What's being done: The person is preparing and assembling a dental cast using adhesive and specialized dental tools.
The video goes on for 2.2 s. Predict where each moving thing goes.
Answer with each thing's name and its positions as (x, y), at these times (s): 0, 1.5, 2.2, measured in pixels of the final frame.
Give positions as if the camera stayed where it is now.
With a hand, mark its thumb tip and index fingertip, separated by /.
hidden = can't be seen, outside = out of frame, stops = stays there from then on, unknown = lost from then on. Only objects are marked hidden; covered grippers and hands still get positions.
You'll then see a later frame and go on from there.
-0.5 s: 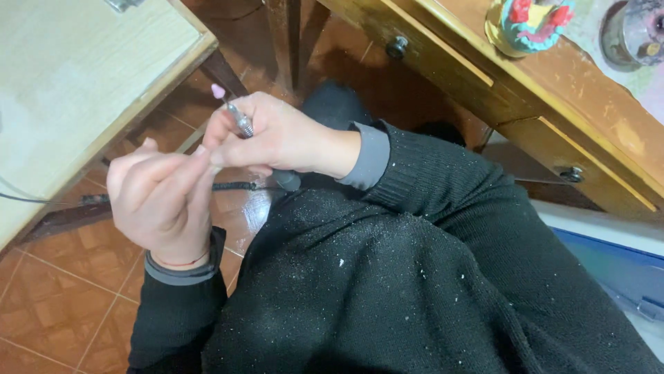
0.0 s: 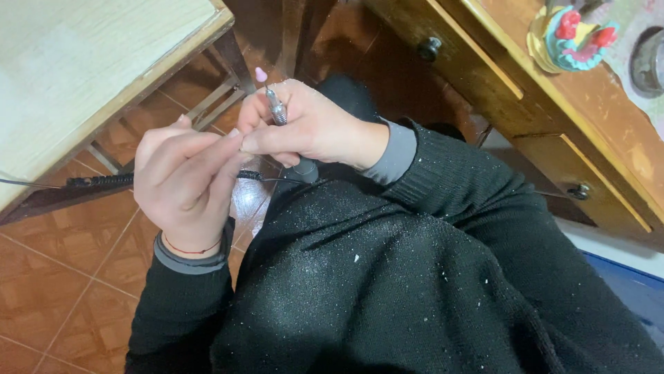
dental rotary handpiece with pink bur: (278, 112) (274, 143) (277, 144)
left hand: (250, 147)/(236, 135) (251, 170)/(235, 156) (249, 169)/(232, 158)
right hand: (247, 144)/(251, 144) (251, 177)/(267, 150) (252, 170)/(272, 151)

